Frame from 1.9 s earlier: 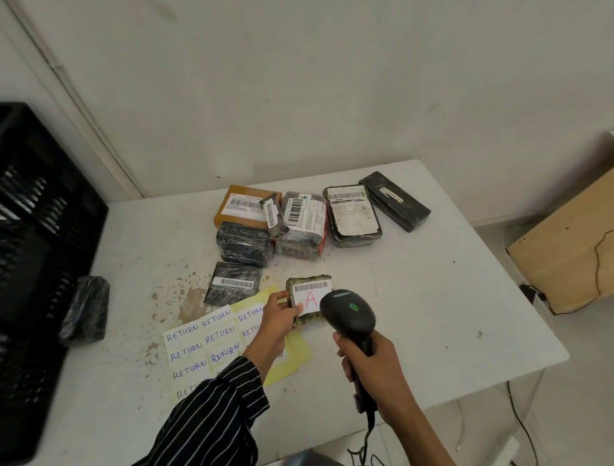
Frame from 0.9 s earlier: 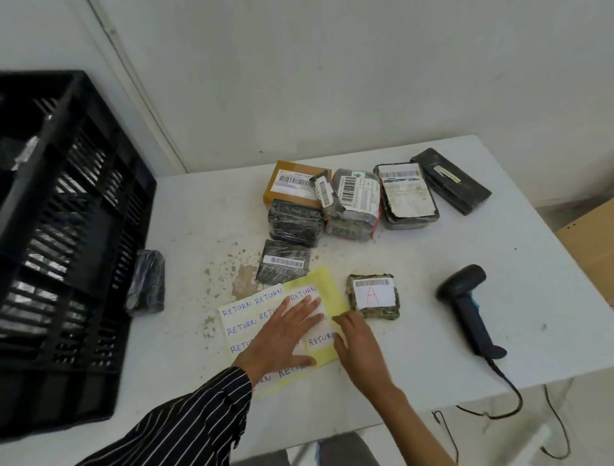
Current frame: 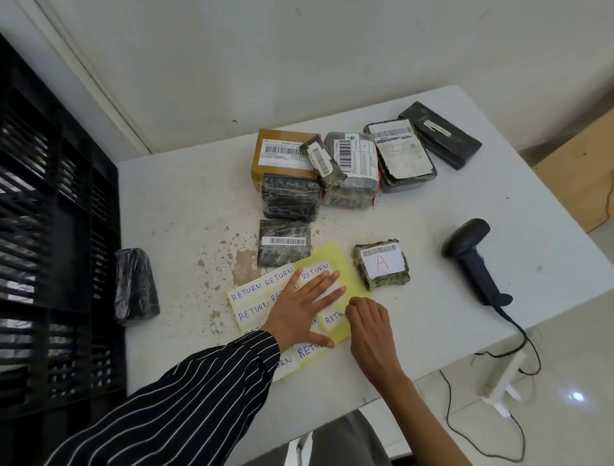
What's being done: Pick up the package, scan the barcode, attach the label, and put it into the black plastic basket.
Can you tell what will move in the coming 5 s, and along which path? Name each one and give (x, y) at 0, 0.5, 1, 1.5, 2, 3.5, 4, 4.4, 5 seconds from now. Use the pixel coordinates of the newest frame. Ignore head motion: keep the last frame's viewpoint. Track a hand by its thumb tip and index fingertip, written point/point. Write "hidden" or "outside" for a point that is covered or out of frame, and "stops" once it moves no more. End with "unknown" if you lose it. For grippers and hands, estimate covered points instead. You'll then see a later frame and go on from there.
white RETURN sticker: (335, 317) (336, 317) (334, 319) (334, 331) (367, 318) (392, 261) stops
left hand: (337, 342)/(339, 285) (336, 343)/(345, 287) (336, 342)/(348, 285) (336, 342)/(347, 285) (343, 317)/(351, 280) (368, 268)/(370, 241) (371, 278)/(374, 270) (369, 289)/(375, 271) (365, 283)/(373, 258)
right hand: (352, 309)/(347, 310) (354, 313)/(352, 317) (353, 316)/(350, 323) (357, 341)/(350, 339) (368, 320)/(378, 316) (389, 260)/(393, 261) (389, 260)/(393, 257) (384, 256)/(400, 233) (395, 263)/(401, 253)

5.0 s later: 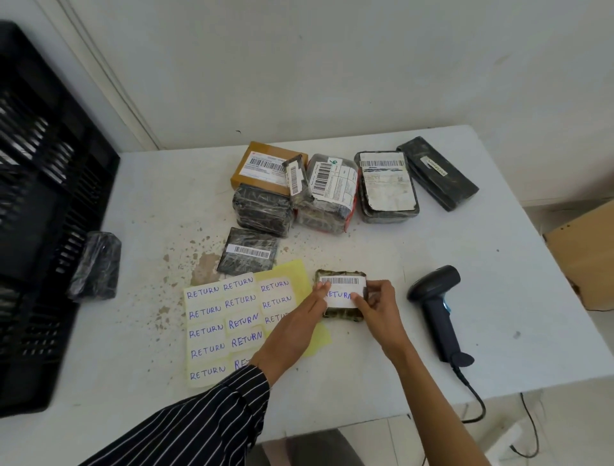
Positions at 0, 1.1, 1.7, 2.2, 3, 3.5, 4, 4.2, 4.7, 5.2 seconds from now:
small greenish package marked A: (342, 294) outside outside outside outside outside hidden hidden hidden hidden
flat square black package: (248, 252) (248, 252) (248, 252) (248, 252) (248, 252) (248, 252) (250, 250) (248, 250) (256, 243) (327, 281)
white RETURN sticker: (340, 295) outside outside hidden hidden hidden hidden hidden hidden hidden
left hand: (314, 309)/(329, 285) outside outside outside outside (110, 294)/(119, 294) (204, 332)/(206, 297) (204, 341)/(206, 298) (206, 300)/(203, 281) (296, 287)/(299, 281)
right hand: (354, 295)/(364, 286) outside outside outside outside (233, 299)/(232, 295) (246, 251)/(279, 251) (233, 255)/(279, 245) (266, 240)/(275, 238) (400, 316)/(425, 304)

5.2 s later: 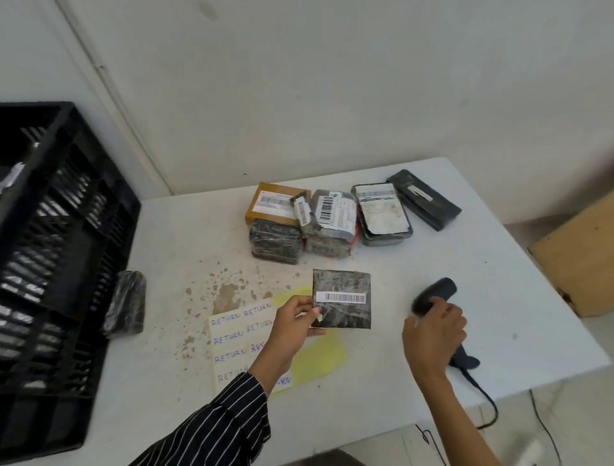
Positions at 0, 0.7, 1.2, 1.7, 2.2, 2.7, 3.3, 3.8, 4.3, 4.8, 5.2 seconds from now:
black handheld barcode scanner: (443, 319) (424, 337) (415, 350) (427, 338) (459, 323) stops
flat square black package: (342, 299) (355, 289) (353, 290) (358, 300) (371, 311) stops
white RETURN sticker: (270, 361) (270, 361) (270, 361) (270, 361) (270, 361) (270, 361) (261, 364) (290, 351) (359, 324) (373, 316) (372, 319)
left hand: (315, 306)/(318, 300) (335, 301)/(333, 295) (334, 303)/(333, 298) (341, 309)/(336, 303) (312, 324)/(316, 309) (279, 365)/(280, 341) (262, 392)/(285, 334) (261, 392)/(287, 333) (349, 311)/(336, 320) (359, 322)/(360, 314) (361, 306)/(351, 312)
right hand: (409, 327)/(430, 314) (401, 333)/(404, 343) (392, 349)/(394, 362) (404, 341)/(415, 337) (441, 342)/(470, 323) (279, 367)/(287, 355) (275, 373)/(271, 369) (301, 358)/(298, 362) (354, 327)/(367, 325) (379, 315)/(385, 315) (374, 317)/(395, 299)

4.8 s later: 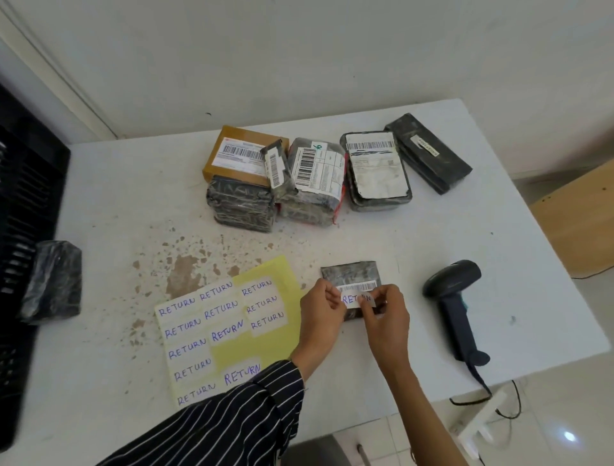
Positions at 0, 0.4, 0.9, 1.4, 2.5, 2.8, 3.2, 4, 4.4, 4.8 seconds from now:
flat square black package: (352, 287) (354, 289) (353, 289) (344, 280) outside outside outside outside stops
black wrapped package marked B: (242, 204) (242, 204) (242, 204) (242, 204) (242, 204) (242, 204) (242, 204) (242, 204) (238, 203) (234, 229)
white RETURN sticker: (356, 299) (354, 300) (355, 298) (344, 292) outside outside outside stops
left hand: (339, 303)/(340, 297) (342, 285)/(331, 291) (337, 306)/(327, 283) (325, 283)/(308, 262) outside outside outside (70, 136)/(73, 146) (206, 195)/(207, 185) (211, 207)/(220, 225)
right hand: (363, 296)/(370, 298) (358, 297)/(383, 277) (371, 306)/(381, 280) (365, 277)/(375, 276) outside outside outside (195, 204)/(194, 201) (254, 219)/(255, 194) (241, 240)/(238, 219)

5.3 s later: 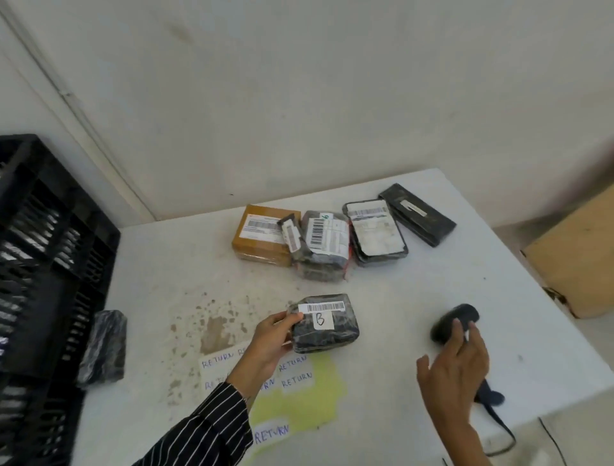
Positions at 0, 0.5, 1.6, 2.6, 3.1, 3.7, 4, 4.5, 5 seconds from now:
black handheld barcode scanner: (463, 348) (459, 348) (434, 370) (450, 360) stops
black wrapped package marked B: (324, 323) (364, 311) (362, 317) stops
white RETURN sticker: (272, 432) (272, 432) (272, 432) (272, 432) (265, 435) outside (322, 404) (352, 328) (362, 321)
left hand: (300, 316)/(301, 316) (346, 309)/(340, 302) (342, 316)/(345, 314) (273, 454)/(295, 387) (260, 463)/(293, 391) (257, 462)/(293, 389) (274, 446)/(297, 379) (331, 333)/(324, 336) (348, 313)/(345, 321)
right hand: (428, 364)/(458, 328) (443, 358)/(455, 358) (413, 375)/(425, 377) (286, 432)/(294, 416) (286, 430)/(282, 425) (276, 465)/(270, 460) (332, 402)/(345, 405) (355, 326)/(372, 321) (368, 314)/(373, 310)

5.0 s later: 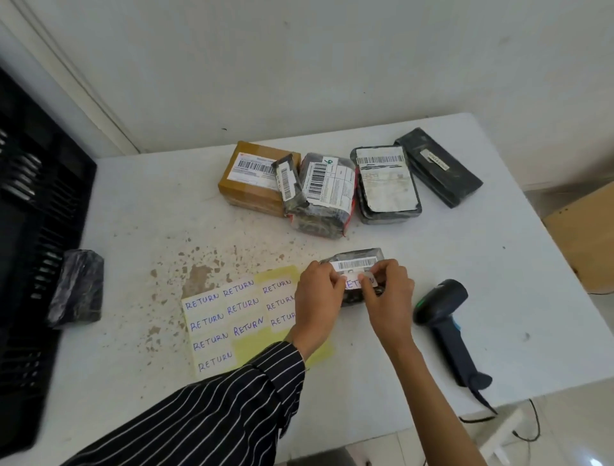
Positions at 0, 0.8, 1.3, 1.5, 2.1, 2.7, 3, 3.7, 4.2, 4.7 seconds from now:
black wrapped package marked B: (355, 274) (354, 276) (326, 257) (246, 229) outside outside outside outside hidden hidden
brown cardboard box: (256, 178) (256, 178) (256, 178) (256, 178) (256, 178) (256, 178) (256, 178) (256, 178) (257, 175) (222, 182)
white RETURN sticker: (357, 282) (354, 282) (324, 264) (240, 241) outside outside outside outside hidden hidden
left hand: (342, 272)/(337, 281) (345, 283)/(324, 268) (298, 251)/(285, 237) (205, 226)/(192, 211) outside outside outside outside/(3, 126) (226, 172)/(214, 172) (205, 183)/(189, 197)
right hand: (364, 275)/(371, 271) (370, 280)/(382, 261) (355, 248)/(364, 239) (281, 218)/(292, 205) outside outside outside (105, 197)/(99, 187) (281, 151)/(296, 147) (238, 157)/(256, 161)

